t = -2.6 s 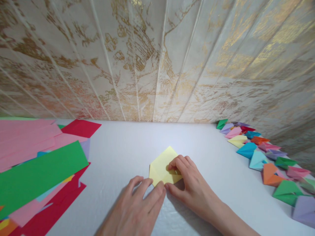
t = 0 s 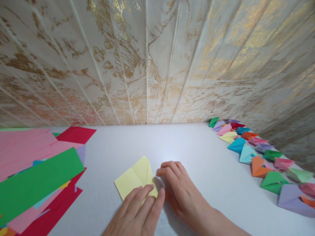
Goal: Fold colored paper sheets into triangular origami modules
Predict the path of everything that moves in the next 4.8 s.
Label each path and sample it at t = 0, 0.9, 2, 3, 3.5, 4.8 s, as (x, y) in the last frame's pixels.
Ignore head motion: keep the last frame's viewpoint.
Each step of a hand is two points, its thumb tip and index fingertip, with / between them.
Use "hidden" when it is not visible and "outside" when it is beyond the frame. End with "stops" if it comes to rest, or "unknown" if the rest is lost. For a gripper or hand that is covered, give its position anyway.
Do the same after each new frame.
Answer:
pale yellow origami paper: (138, 182) (129, 189) (128, 184) stops
left hand: (142, 213)/(162, 196) (142, 211)/(146, 198) (135, 189)/(140, 193) (134, 189)/(139, 190) (135, 189)/(143, 187) (135, 190)/(145, 186)
right hand: (168, 189)/(156, 183) (153, 197)/(150, 206) (154, 189)/(151, 193) (151, 186)/(148, 194) (156, 191)/(151, 193) (166, 191)/(149, 197)

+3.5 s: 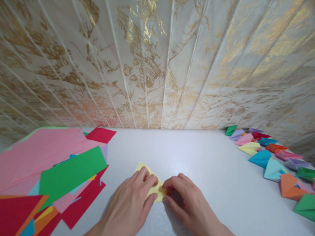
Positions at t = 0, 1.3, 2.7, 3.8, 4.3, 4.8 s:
pale yellow origami paper: (145, 184) (146, 184) (148, 183) (148, 186) (159, 193) (159, 192)
left hand: (151, 190)/(157, 190) (150, 191)/(159, 188) (152, 189)/(150, 199) (129, 198)/(147, 188) (161, 223)/(162, 199) (156, 220)/(159, 204)
right hand: (171, 196)/(166, 196) (181, 197)/(164, 200) (166, 196)/(167, 200) (172, 195)/(160, 193) (180, 210)/(166, 210) (172, 207)/(163, 207)

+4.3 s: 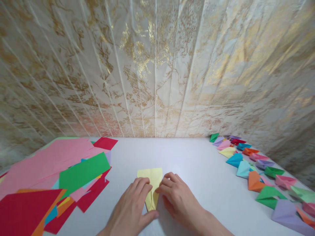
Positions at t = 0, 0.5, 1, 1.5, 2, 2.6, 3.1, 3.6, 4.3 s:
pale yellow origami paper: (151, 187) (150, 186) (150, 181) (151, 179) (152, 179) (151, 179) stops
left hand: (151, 212)/(153, 192) (148, 208)/(150, 194) (143, 191)/(147, 195) (145, 185)/(141, 192) (146, 184)/(147, 184) (144, 185)/(148, 183) (143, 186)/(148, 183) (138, 188)/(145, 185) (141, 190)/(145, 194)
right hand: (165, 198)/(155, 198) (160, 197)/(152, 196) (158, 189)/(155, 193) (156, 186)/(159, 189) (157, 185)/(160, 189) (153, 190)/(160, 190) (163, 187)/(159, 183) (161, 193)/(154, 179) (161, 193)/(152, 185)

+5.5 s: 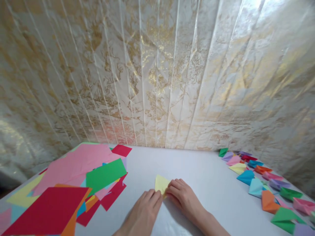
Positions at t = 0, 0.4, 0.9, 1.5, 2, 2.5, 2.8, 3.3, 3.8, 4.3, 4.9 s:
pale yellow origami paper: (162, 186) (168, 190) (168, 186) (169, 187) (169, 186) (165, 193) stops
left hand: (153, 207)/(163, 198) (158, 209)/(168, 200) (162, 206)/(167, 203) (159, 206)/(169, 203) (157, 204)/(170, 202) (161, 208)/(172, 201) (166, 212)/(169, 198) (169, 200)/(168, 204) (163, 200)/(161, 210) (161, 197)/(160, 207) (161, 198)/(159, 206)
right hand: (167, 191)/(167, 196) (172, 205)/(171, 198) (173, 191)/(172, 195) (173, 191)/(174, 193) (173, 191)/(172, 187) (184, 183)/(177, 182) (173, 194)/(169, 196) (171, 207)/(170, 204) (171, 206)/(172, 204) (171, 204)/(171, 203) (170, 199)/(169, 199)

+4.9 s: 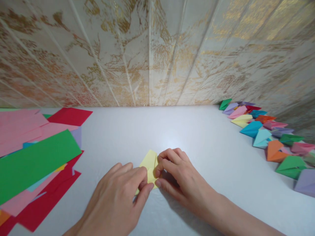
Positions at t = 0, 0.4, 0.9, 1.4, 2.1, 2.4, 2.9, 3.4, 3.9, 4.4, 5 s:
pale yellow origami paper: (149, 171) (149, 171) (146, 176) (149, 173) (150, 172) (150, 171) (156, 174) stops
left hand: (144, 181)/(141, 194) (143, 181)/(143, 187) (104, 204)/(118, 192) (159, 216)/(160, 188) (164, 210)/(160, 182) (164, 213)/(160, 181) unknown
right hand: (159, 178)/(157, 181) (160, 178)/(156, 181) (163, 179)/(156, 178) (171, 172)/(154, 171) (168, 171)/(156, 171) (164, 170)/(157, 173) (161, 186)/(158, 177) (157, 176)/(160, 182) (170, 176)/(160, 180) (167, 179)/(157, 173) (182, 173)/(157, 166)

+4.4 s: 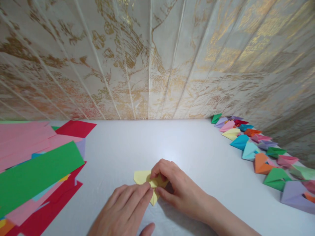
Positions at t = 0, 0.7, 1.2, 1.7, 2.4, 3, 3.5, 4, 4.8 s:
pale yellow origami paper: (152, 184) (152, 183) (150, 186) (159, 195) (158, 193) (154, 189) (148, 193) (152, 190) (151, 189)
left hand: (150, 215)/(153, 194) (158, 219)/(157, 197) (141, 195)/(151, 197) (153, 187)/(145, 201) (154, 191)/(147, 198) (146, 182)/(143, 189) (132, 196)/(138, 203) (133, 189)/(134, 201) (128, 195)/(139, 193)
right hand: (162, 189)/(153, 184) (176, 184)/(154, 177) (157, 190)/(154, 195) (151, 193)/(151, 193) (148, 191)/(154, 191) (149, 199)/(148, 190) (148, 195)/(144, 202) (150, 184)/(153, 187) (150, 180)/(151, 183)

